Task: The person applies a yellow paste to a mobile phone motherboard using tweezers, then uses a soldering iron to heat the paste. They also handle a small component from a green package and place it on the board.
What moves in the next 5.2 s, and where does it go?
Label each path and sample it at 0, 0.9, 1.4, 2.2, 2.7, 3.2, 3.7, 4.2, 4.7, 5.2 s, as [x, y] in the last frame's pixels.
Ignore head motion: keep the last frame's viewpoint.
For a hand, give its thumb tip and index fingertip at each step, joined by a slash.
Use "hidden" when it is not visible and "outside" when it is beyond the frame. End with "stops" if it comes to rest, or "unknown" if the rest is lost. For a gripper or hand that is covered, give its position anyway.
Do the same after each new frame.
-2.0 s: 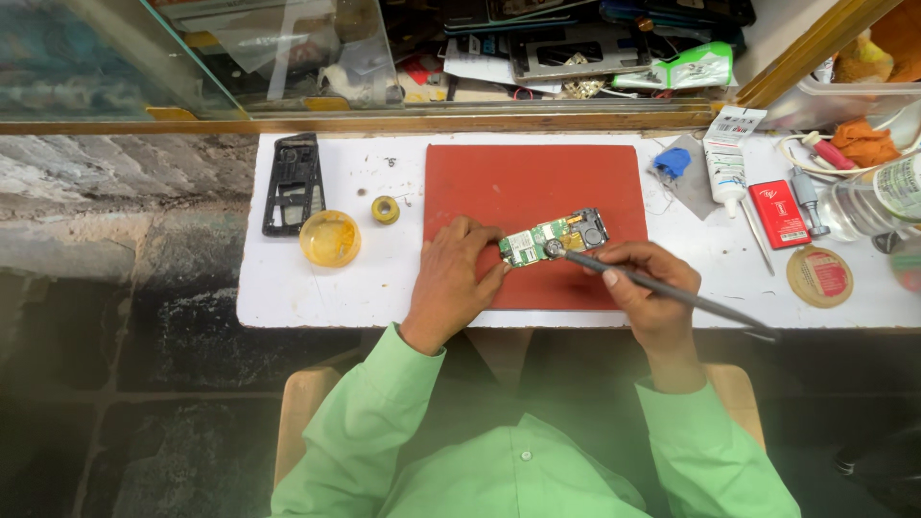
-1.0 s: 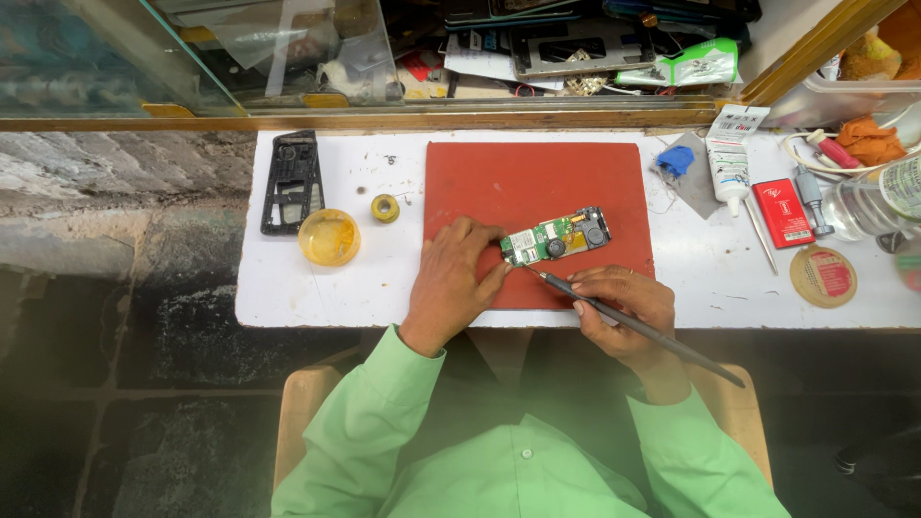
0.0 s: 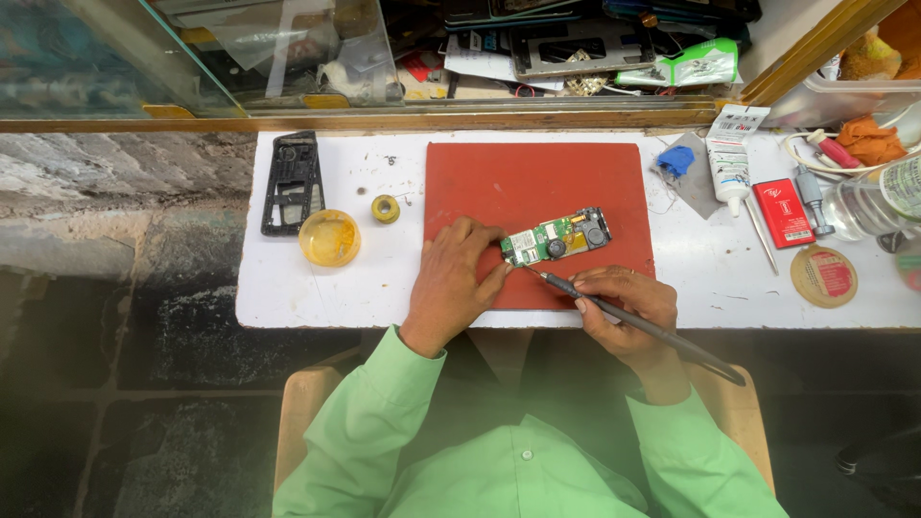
black soldering iron: [613, 312] [679, 237] [645, 178] [631, 232] [651, 226] [655, 232] stops
mobile phone motherboard: [554, 239] [553, 240] [555, 243] [560, 247] [562, 253] stops
left hand: [507, 269]/[503, 240] [506, 269]/[503, 240] [504, 267]/[503, 239] [505, 268]/[506, 238] [501, 265]/[500, 235] [402, 218]/[399, 201] [398, 193]/[397, 191] [404, 153]/[402, 154] [417, 201]/[413, 196] [455, 248]/[457, 244]
right hand: [580, 300]/[584, 286] [685, 229]/[669, 230] [636, 164]/[602, 178] [642, 256]/[647, 239] [655, 257]/[668, 236] [653, 281]/[672, 258] [655, 295]/[669, 277] [661, 302]/[676, 286] [732, 246]/[750, 225] [820, 229]/[862, 213]

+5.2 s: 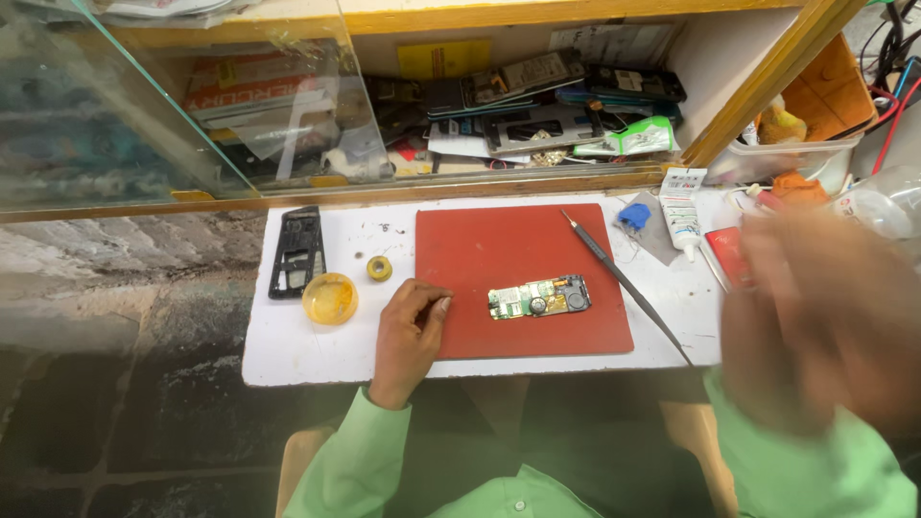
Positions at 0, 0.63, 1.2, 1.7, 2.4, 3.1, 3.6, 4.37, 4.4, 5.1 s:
green and white packet: [630, 140] [630, 140] [630, 140] [631, 138] [646, 144] [474, 257] [473, 262] [475, 260] [475, 260] [534, 205]
left hand: [445, 301]/[448, 297] [447, 302]/[447, 299] [445, 302]/[447, 299] [447, 301]/[448, 297] [449, 299]/[449, 296] [490, 269]/[484, 249] [488, 275]/[480, 255] [490, 272]/[482, 253] [489, 272]/[482, 253] [491, 257]/[491, 243]
right hand: [725, 260]/[746, 245] outside [626, 516]/[617, 487] [645, 144]/[676, 121] [702, 136]/[725, 110] [527, 265]/[532, 248] [514, 272]/[511, 264] [519, 263]/[525, 261] [521, 263]/[528, 260] [586, 215]/[579, 217]

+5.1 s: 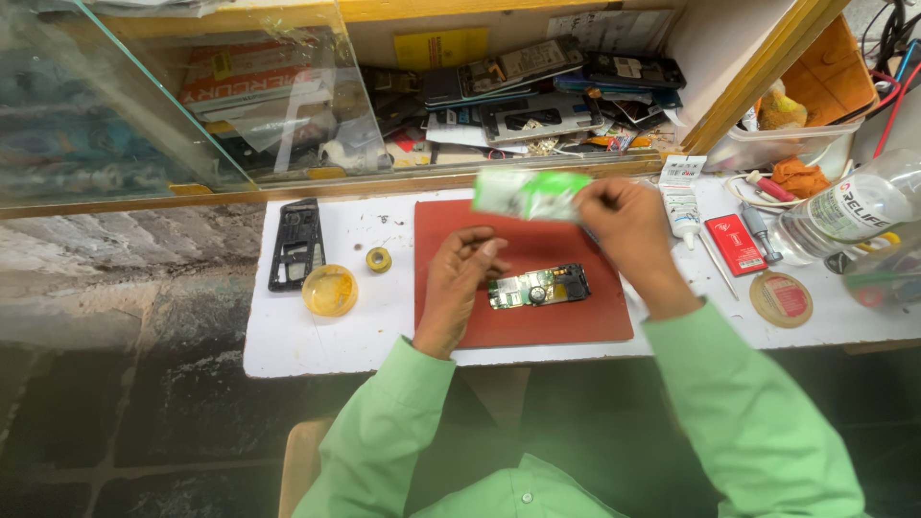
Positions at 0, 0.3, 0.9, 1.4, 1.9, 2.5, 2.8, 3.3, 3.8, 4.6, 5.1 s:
green and white packet: [532, 194] [626, 126] stops
left hand: [490, 247]/[490, 233] [475, 256]/[479, 242] [477, 255]/[480, 242] [511, 291]/[514, 285] [526, 317]/[524, 313] [505, 306]/[506, 307] [514, 312]/[512, 312] [519, 314]/[520, 320] [513, 306]/[515, 315] [518, 317]/[519, 325] [471, 282]/[469, 286]
right hand: [585, 204]/[578, 206] [670, 122]/[671, 122] [664, 125]/[673, 128] [561, 292]/[562, 280] [545, 320]/[543, 304] [547, 310]/[538, 300] [533, 312]/[527, 312] [542, 310]/[538, 323] [536, 313]/[533, 311] [538, 316]/[533, 318] [642, 172]/[642, 141]

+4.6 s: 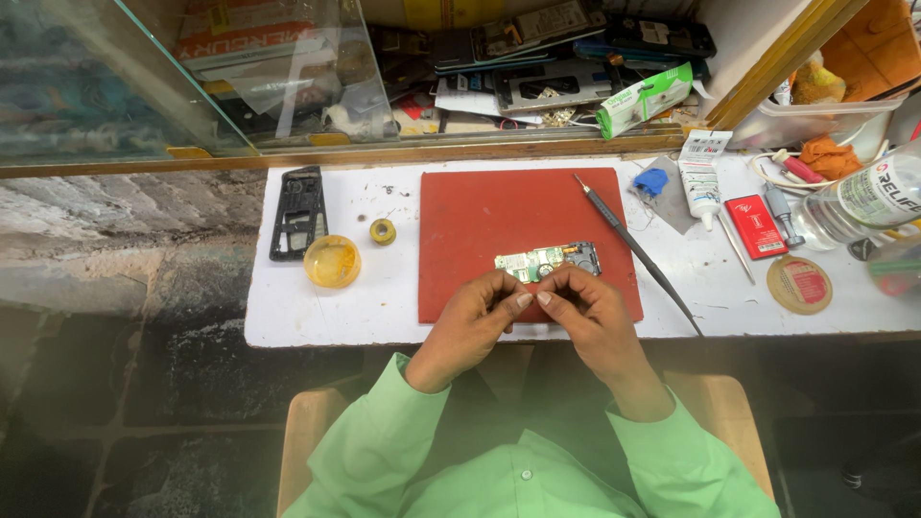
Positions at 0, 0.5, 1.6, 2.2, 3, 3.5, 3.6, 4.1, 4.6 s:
green and white packet: [646, 99] [646, 99] [485, 226] [482, 225] [480, 227] [479, 227] [480, 227] [478, 228] [471, 233]
left hand: [525, 296]/[525, 303] [477, 259]/[474, 262] [455, 242]/[449, 240] stops
right hand: [544, 295]/[540, 297] [662, 147]/[664, 114] [490, 200]/[483, 192] [510, 222]/[504, 213] [511, 223]/[516, 220] [509, 223]/[510, 217] [508, 220]/[511, 215] [507, 217]/[509, 218] [488, 243]/[481, 228]

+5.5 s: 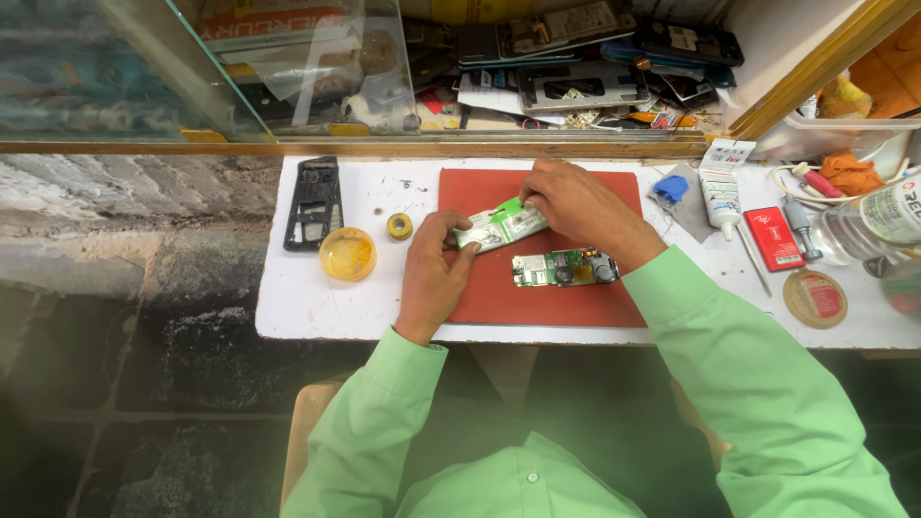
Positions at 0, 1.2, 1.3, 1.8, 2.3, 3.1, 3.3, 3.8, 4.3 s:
green and white packet: [499, 224] [499, 226] [496, 228] [485, 232] [486, 239] [487, 241] [489, 240] [479, 244] [482, 234]
left hand: [476, 247]/[466, 227] [485, 253]/[468, 220] [486, 252]/[469, 221] [486, 255]/[475, 221] [478, 222]/[475, 226] [481, 234]/[477, 225] [486, 241]/[473, 227] [477, 235]/[483, 228] [465, 227]/[468, 221]
right hand: [529, 202]/[528, 198] [531, 222]/[523, 218] [523, 224]/[520, 217] [501, 243]/[492, 229] [500, 245]/[504, 233] [496, 244]/[507, 224] stops

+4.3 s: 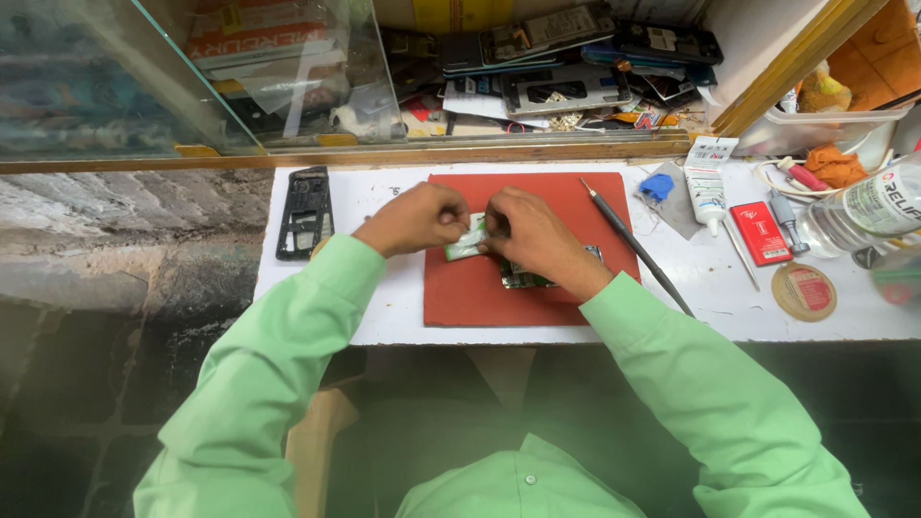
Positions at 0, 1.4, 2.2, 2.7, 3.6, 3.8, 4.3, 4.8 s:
green and white packet: [471, 237] [669, 103] stops
tiny metal component: [468, 227] [499, 242] [511, 265] [514, 264] [515, 272] [521, 269] stops
left hand: [456, 231]/[459, 225] [493, 248]/[493, 243] [503, 261]/[506, 277] [509, 260]/[511, 273] [511, 262]/[514, 268] stops
right hand: [484, 250]/[497, 227] [513, 243]/[504, 236] [517, 274]/[525, 222] [520, 271]/[517, 268] [554, 267]/[542, 268] [537, 270]/[534, 268] [537, 268]/[534, 265] [544, 270]/[534, 270]

